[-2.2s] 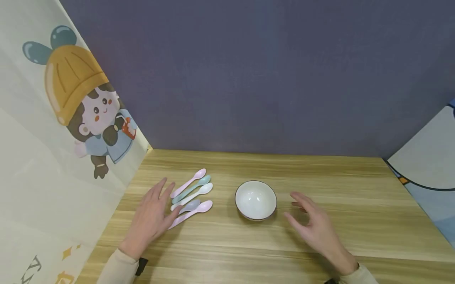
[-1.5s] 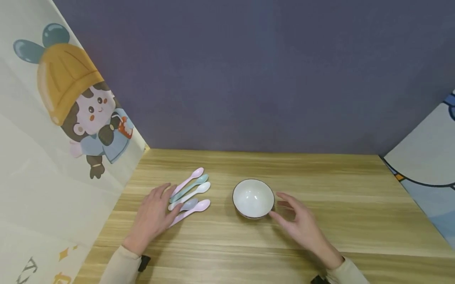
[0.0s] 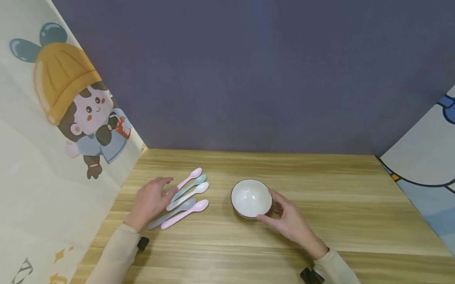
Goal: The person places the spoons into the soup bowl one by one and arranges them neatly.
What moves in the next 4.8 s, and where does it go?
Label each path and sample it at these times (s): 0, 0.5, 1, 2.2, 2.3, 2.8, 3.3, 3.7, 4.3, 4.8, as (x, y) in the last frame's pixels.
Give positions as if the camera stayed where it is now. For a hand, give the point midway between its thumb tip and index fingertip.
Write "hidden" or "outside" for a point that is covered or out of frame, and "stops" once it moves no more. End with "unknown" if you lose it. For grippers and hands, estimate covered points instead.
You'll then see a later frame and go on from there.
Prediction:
left hand: (175, 184) (175, 182) (184, 178) (186, 182) (186, 182) (186, 182) (187, 182) (190, 182) (193, 184) (195, 185)

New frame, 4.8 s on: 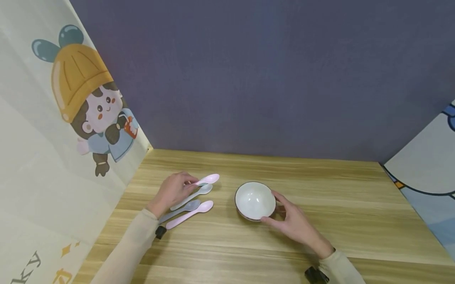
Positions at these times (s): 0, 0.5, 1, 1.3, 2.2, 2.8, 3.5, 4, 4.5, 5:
pink plastic spoon: (200, 182) (202, 182) (204, 183) (206, 184) (213, 189) (217, 190) (225, 191) (229, 192) (232, 195) (236, 196)
left hand: (199, 185) (201, 185) (203, 187) (204, 187) (212, 191) (216, 193) (224, 194) (228, 196) (232, 198) (234, 199)

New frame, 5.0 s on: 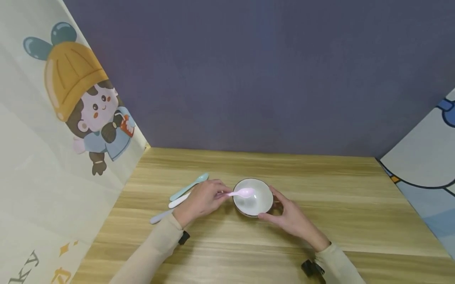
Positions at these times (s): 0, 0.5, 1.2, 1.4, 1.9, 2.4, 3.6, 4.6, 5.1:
pink plastic spoon: (234, 193) (236, 195) (241, 196) (242, 197) (243, 196) (245, 198) (245, 202) stops
left hand: (232, 196) (235, 197) (240, 199) (240, 200) (242, 200) (244, 201) (246, 204) (229, 191) (213, 189)

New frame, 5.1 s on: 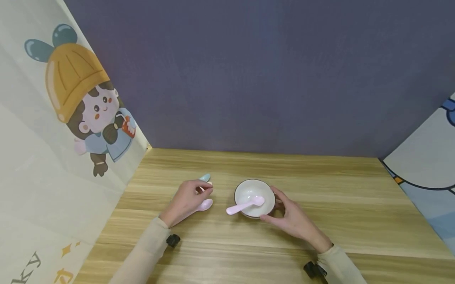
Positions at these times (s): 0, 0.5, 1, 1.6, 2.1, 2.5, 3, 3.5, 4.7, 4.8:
teal plastic spoon: (199, 181) (199, 181) (199, 181) (199, 181) (199, 181) (199, 181) (192, 187) (192, 189) (199, 190) (200, 190)
left hand: (213, 191) (201, 190) (195, 188) (192, 188) (190, 190) (190, 191) (189, 191) (189, 191) (195, 192) (197, 193)

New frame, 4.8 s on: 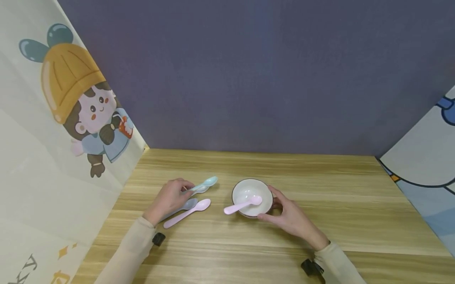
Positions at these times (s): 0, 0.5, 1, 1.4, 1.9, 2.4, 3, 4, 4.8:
teal plastic spoon: (198, 187) (201, 189) (207, 191) (210, 193) (215, 194) (217, 194) (224, 195) (233, 194) (238, 196)
left hand: (194, 192) (198, 193) (203, 195) (205, 197) (210, 199) (213, 200) (220, 201) (230, 199) (235, 198)

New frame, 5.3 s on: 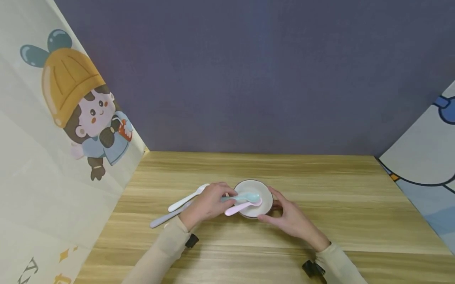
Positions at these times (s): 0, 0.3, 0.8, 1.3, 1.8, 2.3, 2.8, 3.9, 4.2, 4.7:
left hand: (239, 199) (239, 199) (238, 199) (225, 199) (215, 202) (209, 201) (205, 201) (194, 198) (192, 198) (189, 199)

